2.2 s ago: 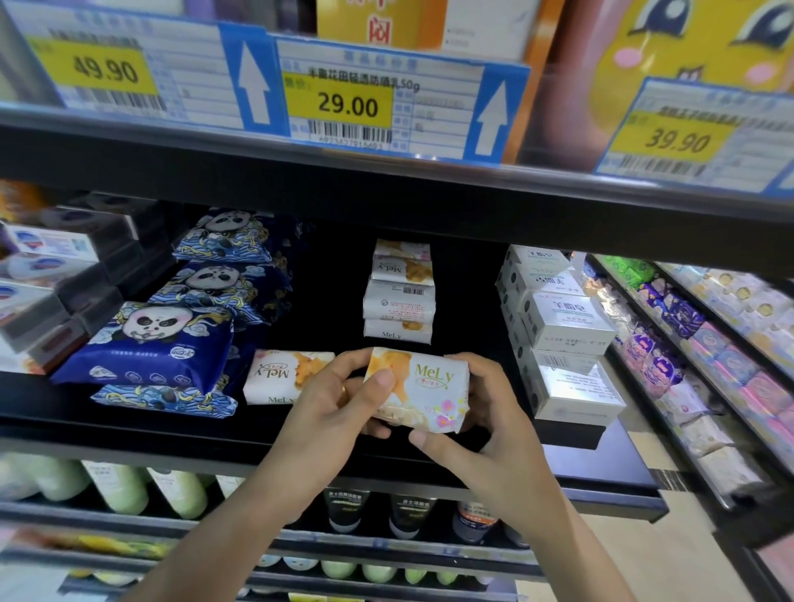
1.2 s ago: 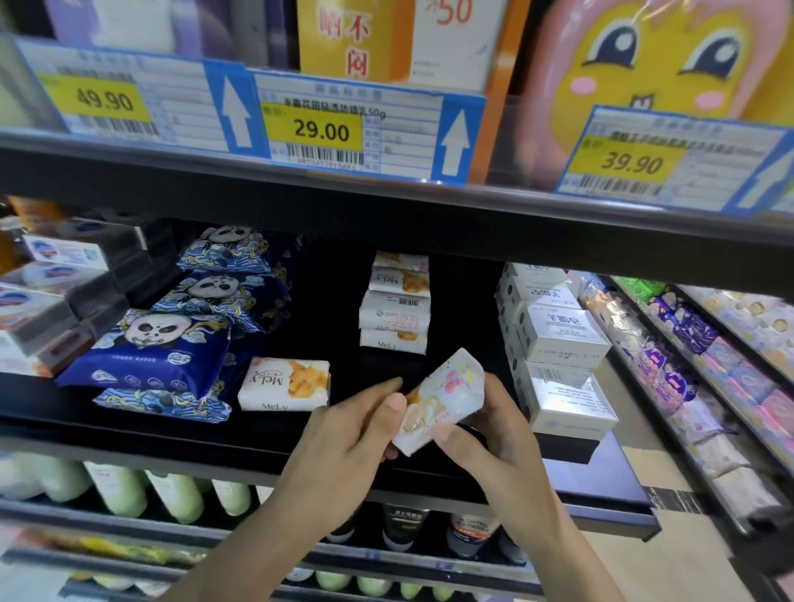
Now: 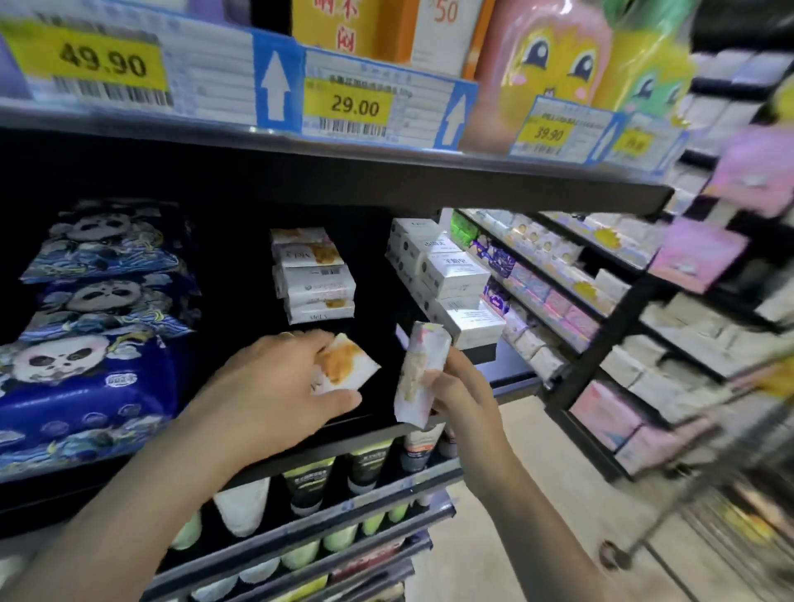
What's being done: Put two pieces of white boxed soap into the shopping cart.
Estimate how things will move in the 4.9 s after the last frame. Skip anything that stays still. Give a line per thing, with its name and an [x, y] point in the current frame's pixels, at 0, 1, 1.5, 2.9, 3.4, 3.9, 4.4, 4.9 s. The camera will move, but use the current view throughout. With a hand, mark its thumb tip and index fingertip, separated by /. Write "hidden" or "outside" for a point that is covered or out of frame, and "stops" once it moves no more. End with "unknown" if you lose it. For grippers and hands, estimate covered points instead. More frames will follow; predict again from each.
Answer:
white MeLy boxed soap: [421, 374] outside outside [754, 548] [787, 515] hidden hidden hidden
white MeLy boxed soap: [342, 366] outside outside [723, 524] [777, 489] hidden hidden hidden
left hand: [362, 390]/[349, 353] outside outside [736, 537]/[707, 507] [783, 490]/[786, 488] [781, 392]/[786, 386] [761, 431]/[764, 422] [602, 590]/[609, 568]
right hand: [425, 383]/[407, 366] outside outside [745, 535]/[760, 560] [788, 506]/[788, 508] outside [786, 409]/[778, 406] [703, 547]/[722, 554]

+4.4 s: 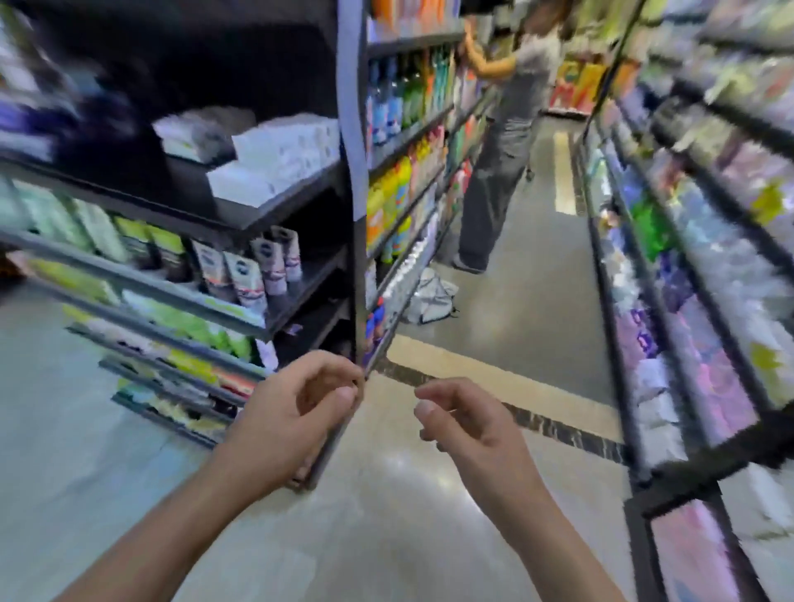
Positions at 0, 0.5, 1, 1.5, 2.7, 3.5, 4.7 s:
white MeLy boxed soap: hidden [195, 131] [195, 131] [195, 131] [150, 155] stops
left hand: [355, 396]/[360, 386] outside [50, 158]/[57, 146] [119, 174]/[143, 174] [103, 141]/[127, 123] [117, 162]/[119, 111] [103, 140]/[118, 120]
right hand: [418, 405]/[416, 397] [3, 242]/outside [72, 138]/[64, 131] [170, 144]/[194, 109] [129, 163]/[146, 124] [124, 157]/[145, 127] [130, 154]/[137, 124]

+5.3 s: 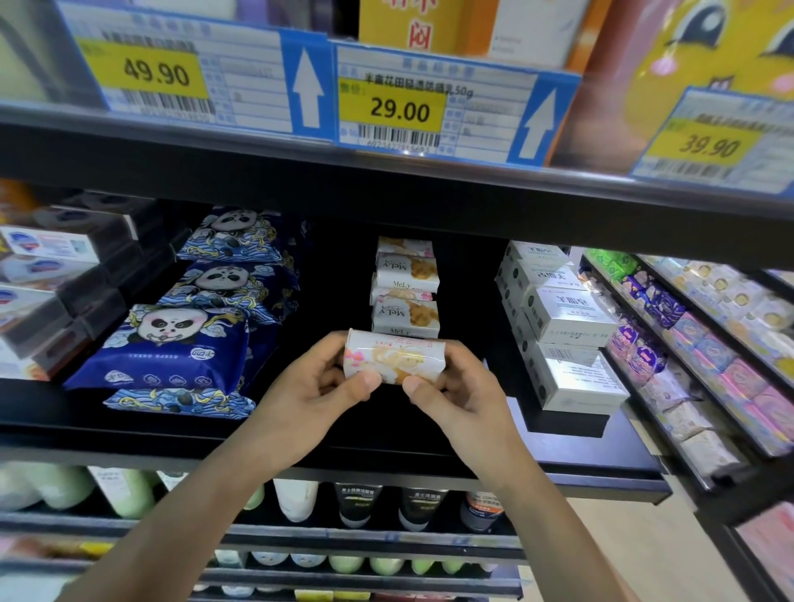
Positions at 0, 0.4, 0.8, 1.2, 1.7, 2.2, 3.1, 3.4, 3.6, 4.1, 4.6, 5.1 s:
white MeLy boxed soap: [395, 357] [395, 360] [389, 365] [377, 356] [388, 371] [390, 367] [394, 363] [393, 360] [385, 359] [390, 362] [367, 372] [362, 361]
left hand: [375, 375]/[381, 347] [371, 355]/[372, 334] [374, 375]/[373, 352] [362, 359]/[366, 347] [371, 370]/[374, 362] [373, 368]/[377, 350] [374, 396]/[365, 341] [379, 391]/[366, 335] [376, 388]/[362, 334] [377, 389]/[365, 330] [362, 391]/[378, 347] [345, 386]/[368, 351]
right hand: [409, 378]/[410, 345] [410, 377]/[409, 349] [406, 378]/[403, 358] [391, 399]/[428, 316] [389, 413]/[410, 336] [393, 406]/[412, 345] [397, 394]/[408, 345] [399, 391]/[400, 347] [396, 390]/[391, 347] [401, 393]/[398, 348] [369, 395]/[375, 341] [406, 330]/[419, 292]

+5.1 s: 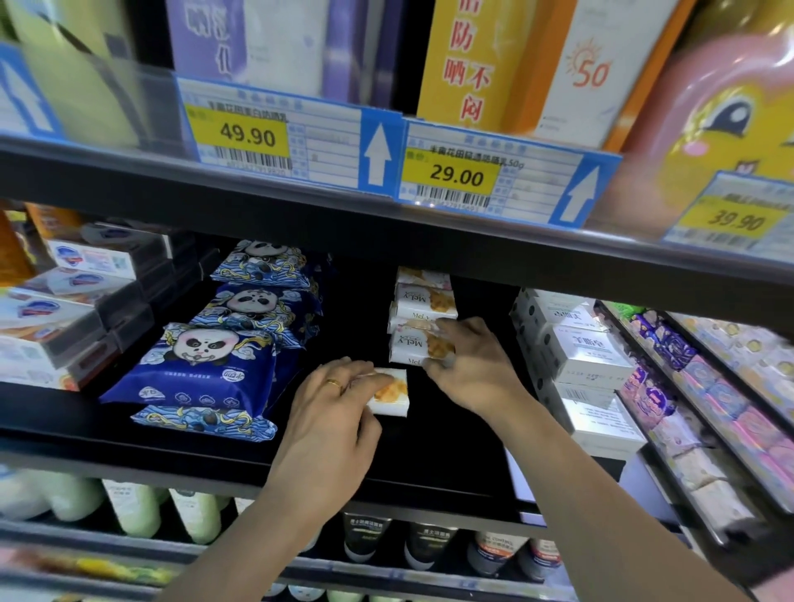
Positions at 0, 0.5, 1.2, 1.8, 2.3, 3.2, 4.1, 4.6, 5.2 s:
white MeLy boxed soap: [383, 391] [376, 381] [368, 376] stops
white MeLy boxed soap: [419, 346] [429, 361] [417, 397] [419, 402] [420, 402] [418, 405] [419, 394] stops
left hand: [363, 414]/[387, 380] [354, 411]/[371, 373] [408, 431]/[388, 361] [410, 433]/[388, 376] [411, 436]/[391, 376] [407, 431]/[400, 371] [401, 410]/[391, 374] [409, 429]/[392, 365] [396, 432]/[388, 344]
right hand: [424, 361]/[437, 324] [425, 384]/[441, 341] [416, 435]/[447, 363] [418, 437]/[443, 371] [422, 436]/[444, 373] [421, 430]/[437, 378] [436, 421]/[434, 385] [444, 412]/[433, 384] [445, 405]/[428, 386]

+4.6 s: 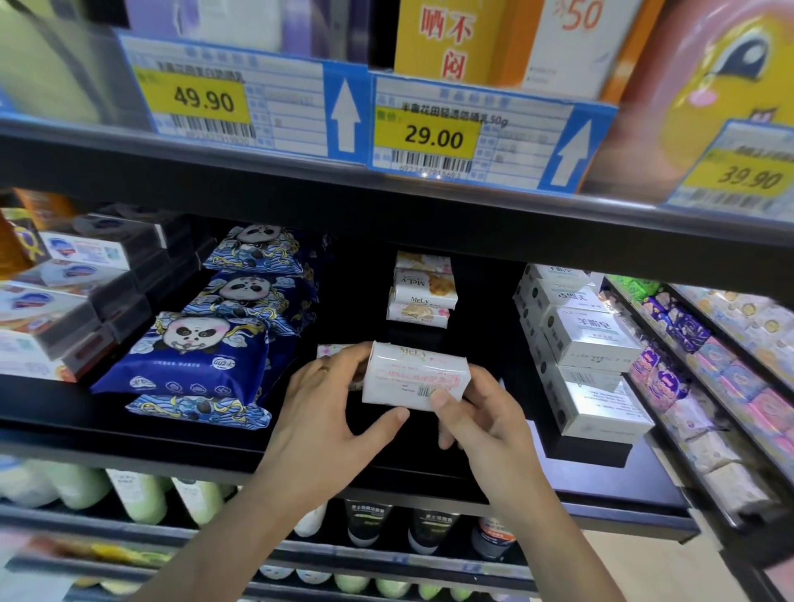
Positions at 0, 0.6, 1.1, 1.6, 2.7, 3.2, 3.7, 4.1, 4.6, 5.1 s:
white MeLy boxed soap: [337, 354] [337, 354] [337, 354] [337, 354] [382, 368] [504, 501] hidden hidden outside outside
white MeLy boxed soap: [416, 377] [414, 380] [412, 382] [405, 391] [436, 397] [653, 565] hidden hidden hidden outside
left hand: [404, 415]/[387, 350] [393, 418]/[382, 328] [401, 425]/[387, 353] [409, 433]/[390, 359] [389, 379]/[372, 318] [533, 485]/[535, 431] outside unknown
right hand: [441, 397]/[430, 369] [441, 390]/[424, 371] [440, 386]/[443, 353] [420, 434]/[424, 350] [415, 431]/[424, 384] [598, 601]/[602, 536] outside unknown

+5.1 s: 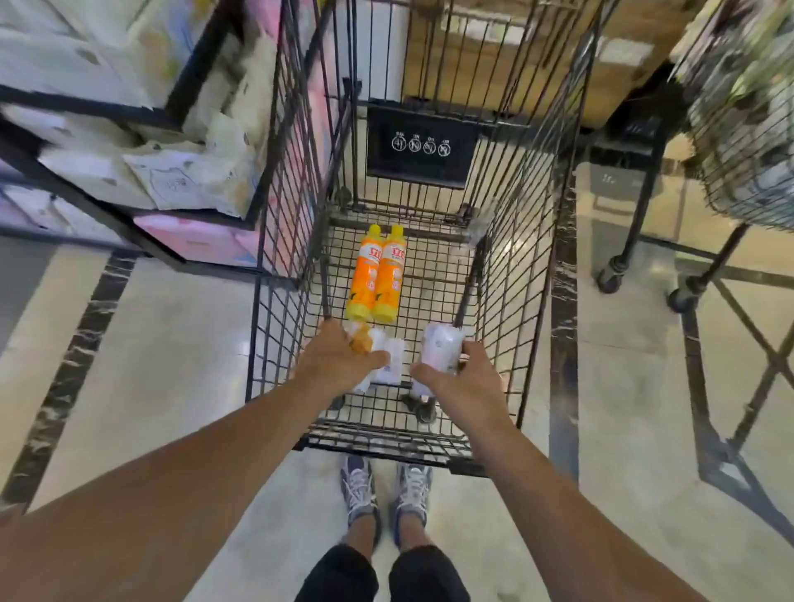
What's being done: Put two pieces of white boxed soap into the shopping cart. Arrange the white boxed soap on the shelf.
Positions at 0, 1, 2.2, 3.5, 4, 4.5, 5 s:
white MeLy boxed soap: [361, 351] [354, 328] hidden hidden hidden hidden hidden
white MeLy boxed soap: [437, 357] [387, 340] hidden hidden hidden hidden hidden
left hand: [390, 351]/[352, 340] [373, 337]/[337, 332] unknown
right hand: [415, 368]/[447, 348] [370, 350]/[405, 347] unknown

